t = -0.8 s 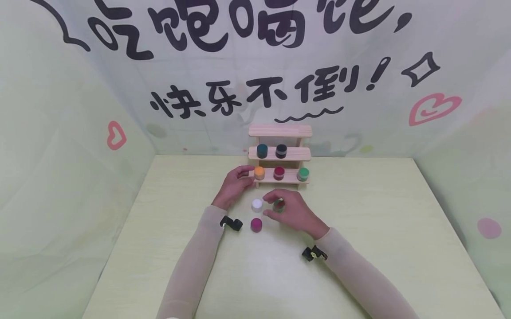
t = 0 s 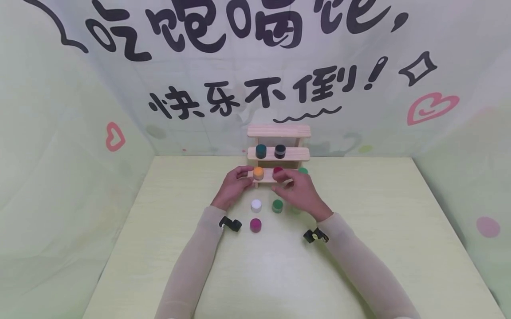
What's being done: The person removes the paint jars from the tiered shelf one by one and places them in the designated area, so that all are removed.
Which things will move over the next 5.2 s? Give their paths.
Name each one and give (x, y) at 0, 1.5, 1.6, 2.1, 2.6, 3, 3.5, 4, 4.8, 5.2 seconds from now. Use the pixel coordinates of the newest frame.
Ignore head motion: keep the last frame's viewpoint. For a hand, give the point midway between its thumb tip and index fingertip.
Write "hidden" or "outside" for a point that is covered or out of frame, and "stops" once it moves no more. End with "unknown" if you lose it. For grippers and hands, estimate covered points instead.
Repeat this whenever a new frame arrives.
black paint jar: (279, 152) (280, 151) (280, 151) (280, 152) (281, 155) (282, 161) (283, 169) (283, 181) (284, 200) (283, 210)
right hand: (274, 184) (280, 151) (281, 150) (280, 153) (281, 154) (282, 161) (282, 171) (282, 183) (283, 203) (283, 213)

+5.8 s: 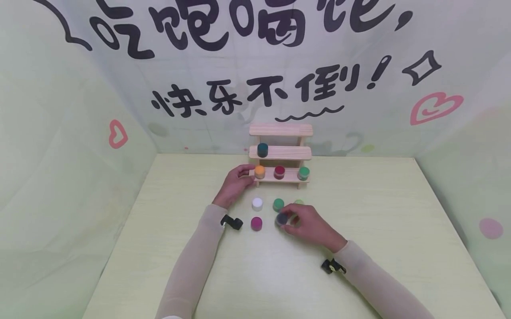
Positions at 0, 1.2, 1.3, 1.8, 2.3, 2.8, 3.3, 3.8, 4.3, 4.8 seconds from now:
right hand: (282, 223) (281, 222) (281, 220) (284, 203) (279, 185) (274, 169) (269, 153) (266, 147) (262, 149) (262, 150)

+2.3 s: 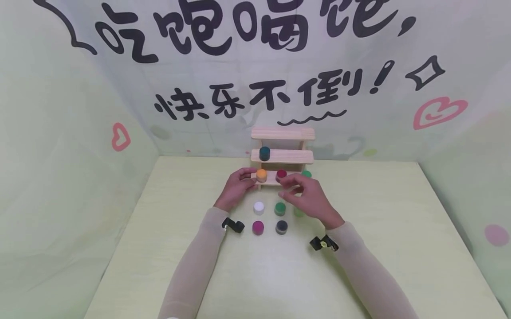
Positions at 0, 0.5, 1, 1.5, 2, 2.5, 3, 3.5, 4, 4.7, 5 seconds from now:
dark teal paint jar: (264, 153) (264, 153) (264, 153) (264, 153) (264, 153) (265, 154) (269, 156) (276, 164) (281, 170) (290, 182) (292, 187)
right hand: (281, 189) (276, 173) (271, 156) (268, 151) (264, 152) (264, 153) (268, 155) (275, 164) (281, 171) (289, 182) (292, 187)

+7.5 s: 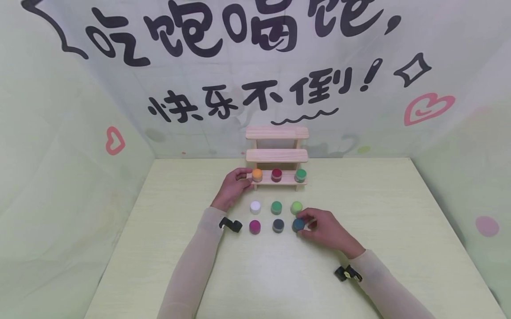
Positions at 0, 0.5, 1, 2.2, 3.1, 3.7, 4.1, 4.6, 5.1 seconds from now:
green paint jar: (301, 175) (301, 175) (301, 175) (300, 175) (301, 179) (297, 182) (292, 187) (285, 194) (275, 202)
right hand: (299, 228) (301, 221) (302, 209) (305, 174) (302, 179) (299, 184) (293, 187) (285, 195) (275, 204)

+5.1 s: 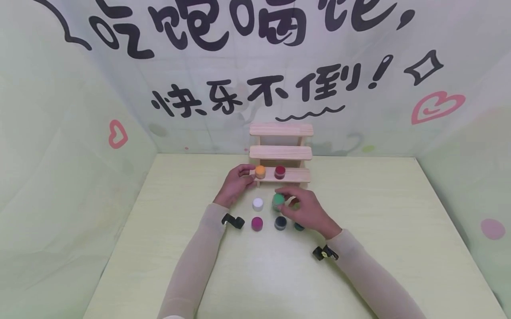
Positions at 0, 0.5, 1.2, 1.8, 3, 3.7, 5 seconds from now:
green paint jar: (279, 200) (271, 210) (264, 224) (260, 238) (256, 245) stops
right hand: (278, 201) (271, 212) (264, 228) (260, 241) (257, 247) (261, 236) (281, 179)

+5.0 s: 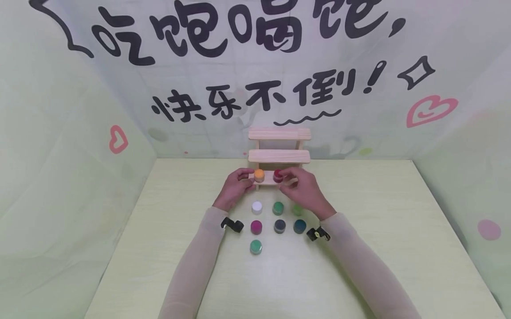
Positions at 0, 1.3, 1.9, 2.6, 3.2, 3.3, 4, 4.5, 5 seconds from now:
dark red paint jar: (278, 176) (279, 178) (280, 181) (282, 188) (284, 199) (284, 201) (286, 217) (285, 226) (285, 235)
right hand: (280, 181) (277, 179) (279, 182) (280, 190) (282, 202) (283, 204) (284, 220) (285, 229) (285, 240)

